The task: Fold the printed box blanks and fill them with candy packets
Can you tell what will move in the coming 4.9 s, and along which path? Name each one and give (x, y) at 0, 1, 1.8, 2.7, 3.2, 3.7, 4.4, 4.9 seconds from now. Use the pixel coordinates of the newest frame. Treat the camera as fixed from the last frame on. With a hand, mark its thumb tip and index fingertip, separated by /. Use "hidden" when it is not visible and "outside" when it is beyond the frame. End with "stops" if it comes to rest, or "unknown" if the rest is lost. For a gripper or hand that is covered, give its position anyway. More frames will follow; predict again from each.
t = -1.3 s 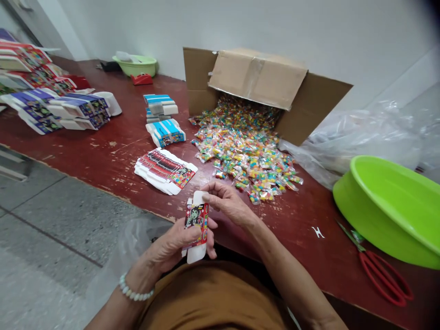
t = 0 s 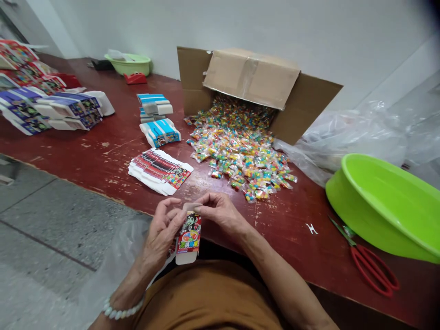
red printed candy box: (189, 234) (190, 234) (168, 256) (194, 232) (191, 232) (191, 237) (187, 237) (171, 240)
clear packet of colorful candy: hidden (235, 184) (222, 188) (202, 213) hidden hidden hidden hidden
right hand: (191, 210)/(195, 206) (193, 217)/(193, 217) (221, 190)/(215, 190) (200, 201)/(197, 202) (196, 220)/(192, 224) (193, 221)/(193, 216) (189, 219)/(193, 223) (181, 205)/(183, 201)

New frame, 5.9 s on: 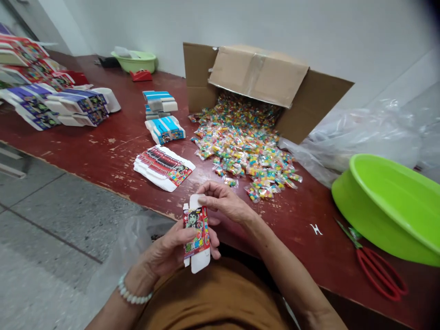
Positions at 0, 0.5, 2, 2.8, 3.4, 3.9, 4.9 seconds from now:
red printed candy box: (197, 232) (198, 232) (203, 226) (196, 230) (200, 227) (196, 256) (194, 237)
clear packet of colorful candy: (231, 182) (231, 182) (231, 182) (231, 182) (231, 182) (229, 182) (203, 219)
left hand: (199, 229)/(213, 226) (205, 233)/(208, 233) (200, 214)/(192, 203) (196, 202)/(205, 212) (200, 200)/(207, 198) (192, 242)/(190, 241) (200, 246)/(204, 224)
right hand: (199, 199)/(200, 198) (205, 205)/(200, 194) (203, 202)/(202, 204) (201, 206)/(202, 214) (203, 209)/(203, 217) (229, 184)/(232, 183) (201, 215)/(200, 208)

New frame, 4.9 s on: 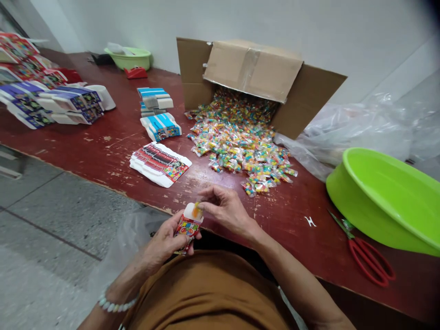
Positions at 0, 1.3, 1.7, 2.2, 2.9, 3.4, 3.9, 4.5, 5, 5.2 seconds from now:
red printed candy box: (188, 229) (185, 230) (172, 229) hidden hidden hidden hidden hidden hidden hidden
red printed candy box: hidden hidden (175, 169) (175, 169) (185, 214) (189, 199) (188, 218) (177, 221) (181, 214) (181, 216)
left hand: (194, 238)/(198, 217) (183, 194)/(203, 198) (172, 206)/(179, 204) (147, 206)/(139, 196) (199, 217)/(201, 219) (195, 203)/(180, 191) (187, 200)/(184, 202) (175, 192)/(192, 196) (174, 188)/(193, 189) (175, 190)/(193, 192)
right hand: (195, 208)/(194, 202) (191, 214)/(189, 217) (182, 191)/(183, 190) (183, 164)/(190, 162) (192, 190)/(190, 183) (193, 193)/(193, 193) (189, 194)/(195, 197) (180, 198)/(185, 204) (187, 195)/(187, 201) (185, 198)/(185, 205)

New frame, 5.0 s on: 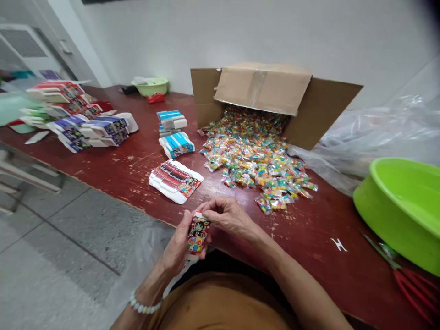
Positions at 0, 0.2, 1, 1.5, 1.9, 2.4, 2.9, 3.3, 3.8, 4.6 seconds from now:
red printed candy box: (198, 235) (197, 237) (196, 239) (193, 271) (169, 282) (193, 250) (196, 249) (194, 248) (192, 250) hidden
clear packet of colorful candy: hidden hidden (227, 181) (220, 189) (218, 199) (196, 228) hidden hidden hidden hidden
left hand: (190, 207)/(208, 205) (191, 209)/(208, 208) (198, 211)/(206, 208) (193, 256)/(194, 254) (178, 286)/(182, 273) (205, 249)/(204, 230) (201, 226)/(206, 223) (187, 215)/(207, 212) (194, 216)/(210, 215) (159, 229)/(155, 220)
right hand: (202, 214)/(202, 219) (201, 218)/(201, 225) (197, 222)/(194, 228) (223, 193)/(219, 188) (217, 199)/(212, 196) (201, 225)/(197, 225) (197, 231)/(197, 223) (198, 227)/(198, 233) (197, 232)/(197, 239) (189, 185)/(199, 177)

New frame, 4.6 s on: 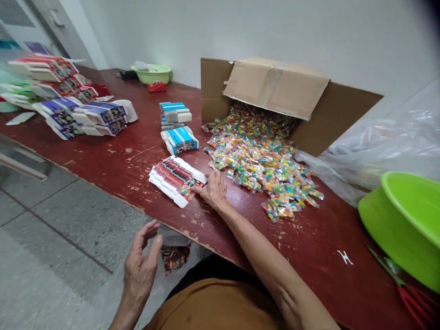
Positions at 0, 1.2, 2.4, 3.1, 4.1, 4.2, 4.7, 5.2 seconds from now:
red printed candy box: (192, 188) (209, 219) (208, 247) (214, 246) (208, 270) (216, 268) (216, 257) (219, 265)
clear packet of colorful candy: hidden hidden (278, 215) (278, 215) (236, 214) (228, 222) (219, 235) hidden
left hand: (161, 233)/(155, 222) (217, 225)/(202, 210) (208, 217)/(218, 229) (218, 219)/(220, 215) (212, 270)/(212, 253) (220, 267)/(220, 248) (221, 249)/(221, 233) (219, 234)/(226, 243)
right hand: (193, 185)/(203, 177) (213, 212)/(209, 215) unknown

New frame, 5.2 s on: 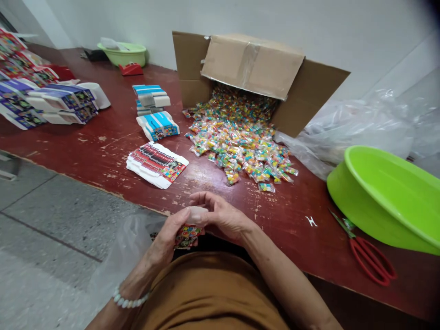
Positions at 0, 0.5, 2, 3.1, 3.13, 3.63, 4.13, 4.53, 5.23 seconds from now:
red printed candy box: (188, 233) (185, 233) (174, 232) hidden hidden hidden hidden hidden hidden
red printed candy box: hidden hidden (170, 170) (169, 172) (169, 172) (166, 216) (174, 215) (184, 212) (178, 216)
left hand: (192, 209)/(203, 218) (185, 198)/(201, 206) (171, 196)/(189, 209) (133, 214)/(134, 208) (134, 213)/(134, 206) (168, 214)/(186, 210) (199, 214)/(194, 220) (190, 209)/(172, 194) (181, 202)/(169, 198)
right hand: (193, 222)/(192, 202) (189, 213)/(184, 215) (175, 218)/(171, 221) (172, 173)/(184, 164) (172, 173)/(184, 164) (182, 188)/(188, 186) (185, 197)/(181, 195) (190, 194)/(189, 190) (180, 200)/(184, 195)

